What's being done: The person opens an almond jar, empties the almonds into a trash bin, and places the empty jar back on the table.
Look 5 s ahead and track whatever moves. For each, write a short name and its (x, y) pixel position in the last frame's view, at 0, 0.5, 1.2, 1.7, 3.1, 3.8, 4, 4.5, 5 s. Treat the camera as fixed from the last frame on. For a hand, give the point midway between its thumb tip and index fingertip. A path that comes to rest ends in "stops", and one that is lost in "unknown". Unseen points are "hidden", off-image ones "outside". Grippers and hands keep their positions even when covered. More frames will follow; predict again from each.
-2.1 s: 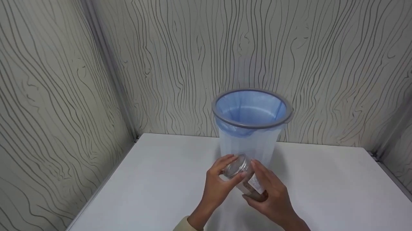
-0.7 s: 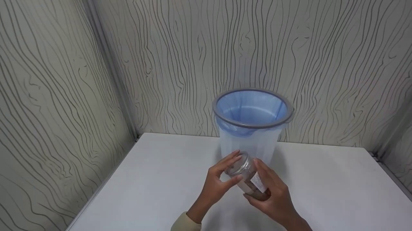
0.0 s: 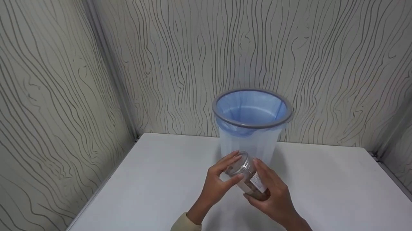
clear plastic jar lid: (237, 163) (237, 164) (236, 164) (236, 164) (235, 164) (235, 163) (235, 163) (233, 162) (228, 160)
left hand: (247, 170) (248, 169) (247, 169) (247, 168) (246, 170) (246, 169) (246, 169) (243, 167) (238, 163)

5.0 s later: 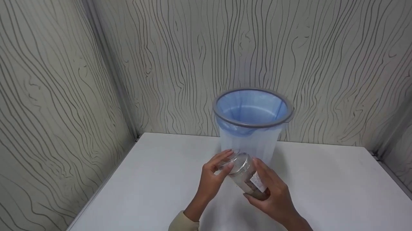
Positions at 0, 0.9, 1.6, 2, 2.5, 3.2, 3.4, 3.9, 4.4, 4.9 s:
clear plastic jar lid: (229, 160) (225, 157) (220, 155) (216, 154) (213, 154) (209, 155) (209, 155) (209, 155) stops
left hand: (238, 163) (230, 159) (223, 156) (219, 156) (216, 155) (211, 156) (210, 156) (209, 157) stops

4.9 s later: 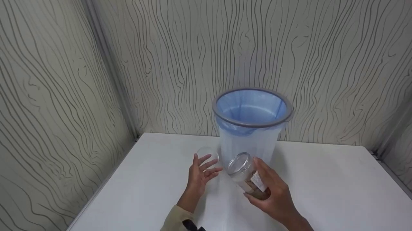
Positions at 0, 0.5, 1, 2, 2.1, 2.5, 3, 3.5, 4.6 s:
clear plastic jar lid: (207, 158) (207, 159) (205, 160) (204, 163) (203, 163) (204, 163) (205, 164) (206, 166) (207, 171)
left hand: (209, 160) (208, 161) (207, 163) (204, 165) (204, 165) (203, 167) (205, 168) (205, 170) (205, 174)

